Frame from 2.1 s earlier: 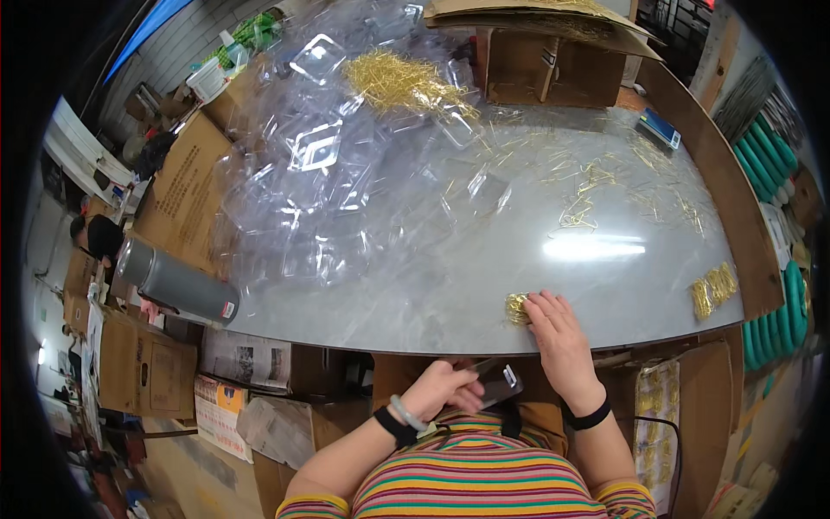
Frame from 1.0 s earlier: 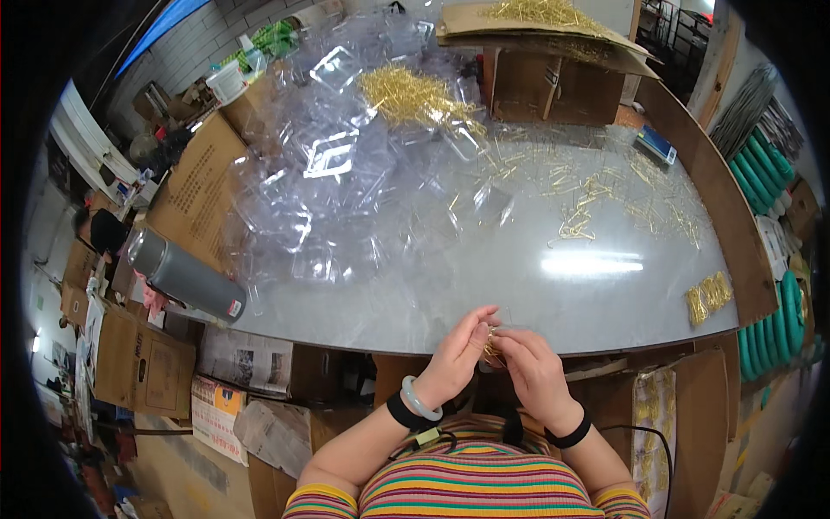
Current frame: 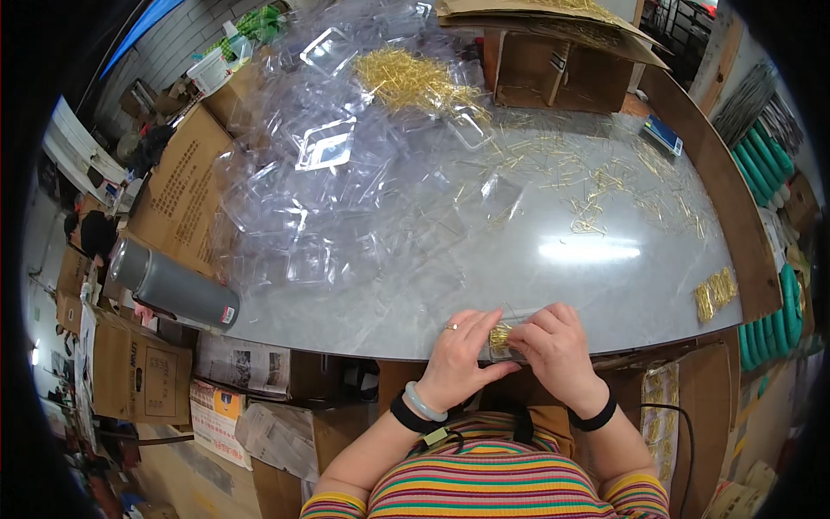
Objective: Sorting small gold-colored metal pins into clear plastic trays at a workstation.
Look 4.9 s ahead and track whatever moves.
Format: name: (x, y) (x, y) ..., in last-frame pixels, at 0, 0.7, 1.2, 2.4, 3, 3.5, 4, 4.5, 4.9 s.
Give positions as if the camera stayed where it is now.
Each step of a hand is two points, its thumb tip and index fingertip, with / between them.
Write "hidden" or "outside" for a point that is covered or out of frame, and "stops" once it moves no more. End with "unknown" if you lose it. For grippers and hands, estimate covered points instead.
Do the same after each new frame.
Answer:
clear plastic tray: (508, 336) (507, 337) (503, 338) (499, 327) (478, 295) (468, 281) stops
bunch of gold pins: (502, 337) (502, 337) (501, 343) (499, 327) (478, 295) (468, 281) stops
bunch of gold pins: (587, 214) (587, 214) (587, 214) hidden (567, 304) (555, 299) (553, 309) (538, 313) (544, 314)
left hand: (508, 365)/(500, 310) (511, 365)/(494, 309) (510, 363)/(486, 305) (501, 358)/(480, 307) (490, 341)/(475, 302) (555, 347)/(521, 284) (534, 332)/(538, 285) (535, 338)/(529, 286) (534, 335)/(528, 286)
right hand: (518, 346)/(515, 340) (525, 344)/(517, 330) (514, 353)/(501, 334) (545, 246)/(554, 206) (574, 324)/(584, 274) (588, 302)/(593, 274) (559, 300)/(547, 280) (546, 319)/(542, 291) (558, 279)/(545, 269)

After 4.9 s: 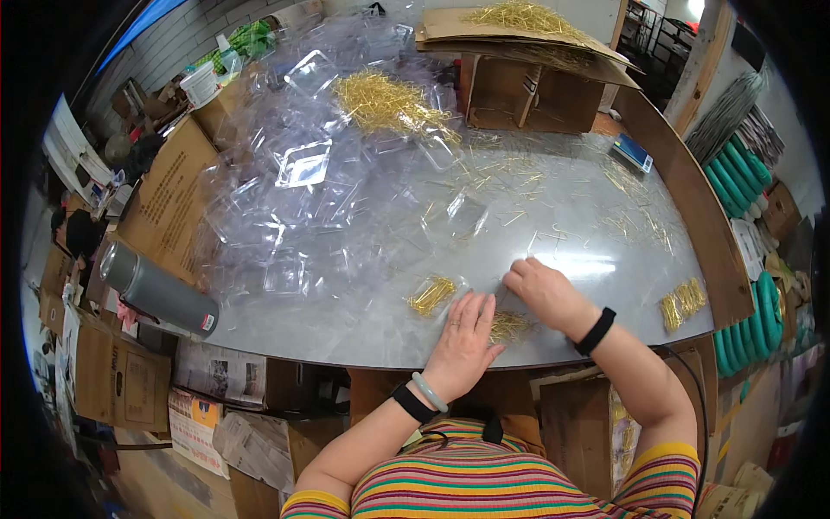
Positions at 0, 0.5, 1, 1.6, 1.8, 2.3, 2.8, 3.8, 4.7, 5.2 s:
bunch of gold pins: (507, 326) (516, 333) (511, 331) (516, 337) (510, 333) (513, 330) (501, 331) (489, 330) (489, 331) (494, 336)
left hand: (499, 346)/(492, 299) (498, 352)/(505, 317) (491, 349)/(495, 306) (496, 351)/(504, 310) (496, 351)/(502, 312) (496, 349)/(504, 304) (486, 350)/(492, 299) (465, 353)/(468, 311) (476, 356)/(478, 301) (476, 359)/(481, 312)
right hand: (523, 293)/(510, 284) (518, 370)/(535, 291) (533, 290)/(519, 269) (543, 350)/(547, 324) (522, 342)/(527, 323) (529, 345)/(529, 318) (490, 355)/(502, 308) (494, 351)/(497, 317) (491, 346)/(496, 309) (513, 354)/(511, 316)

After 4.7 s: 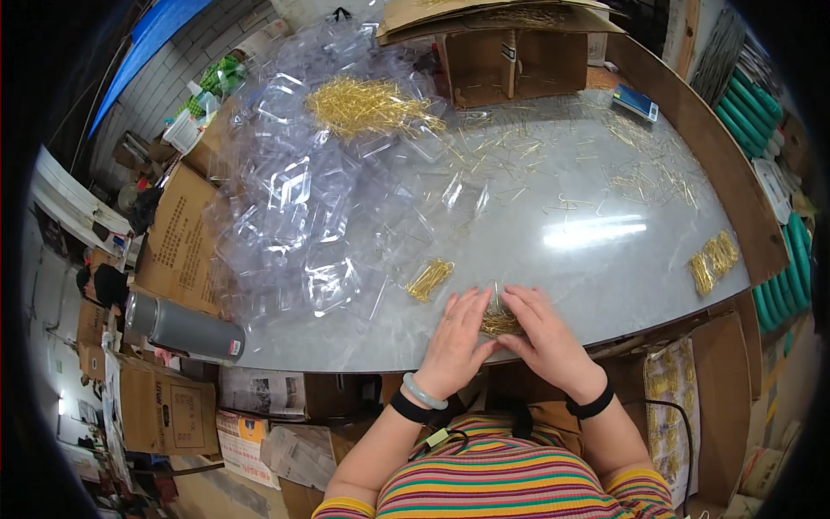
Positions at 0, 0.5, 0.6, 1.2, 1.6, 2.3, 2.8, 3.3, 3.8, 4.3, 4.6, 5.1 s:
bunch of gold pins: (499, 320) (505, 326) (501, 333) (487, 328) (476, 330) (468, 328) (485, 325) (497, 321) (494, 322) (489, 324) (485, 323) (478, 325)
left hand: (495, 346)/(488, 290) (494, 350)/(492, 300) (496, 350)/(498, 304) (486, 344)/(478, 291) (470, 344)/(462, 283) (452, 344)/(446, 335) (481, 353)/(476, 301) (486, 345)/(489, 306) (483, 344)/(483, 305) (478, 341)/(481, 307) (471, 339)/(470, 295) (479, 343)/(461, 292)
right hand: (506, 335)/(505, 296) (532, 341)/(523, 302) (512, 350)/(506, 303) (490, 349)/(486, 312) (492, 339)/(486, 311) (484, 348)/(481, 311) (495, 344)/(484, 305) (503, 348)/(500, 288) (512, 336)/(511, 304) (502, 344)/(502, 307) (489, 338)/(491, 292) (492, 350)/(491, 316)

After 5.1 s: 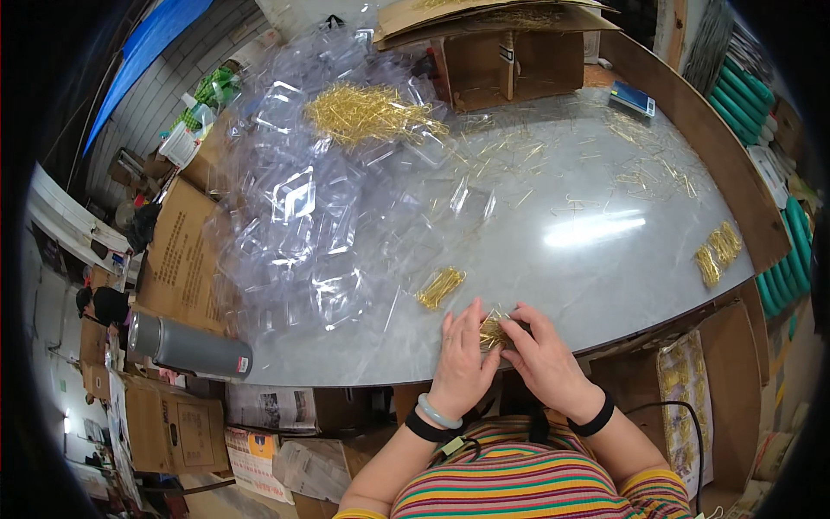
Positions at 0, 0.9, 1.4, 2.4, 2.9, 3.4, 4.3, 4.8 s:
clear plastic tray: (441, 287) (441, 287) (441, 287) (435, 283) (435, 306) (444, 314) (484, 408) (486, 337)
bunch of gold pins: (441, 287) (441, 287) (441, 287) (435, 283) (436, 309) (445, 317) (482, 412) (480, 339)
bunch of gold pins: (493, 331) (491, 334) (476, 344) (502, 322) (503, 320) (507, 315) hidden hidden
left hand: (494, 348)/(475, 298) (475, 360)/(475, 308) (470, 354)/(457, 300) (419, 301)/(424, 308) (416, 327)/(422, 331) (419, 334)/(425, 337) (470, 412)/(476, 413) (471, 345)/(456, 330)
right hand: (507, 355)/(506, 321) (498, 353)/(497, 312) (489, 352)/(476, 318) (532, 333)/(515, 306) (528, 330)/(515, 305) (529, 325)/(520, 301) (503, 411)/(487, 394) (495, 342)/(487, 325)

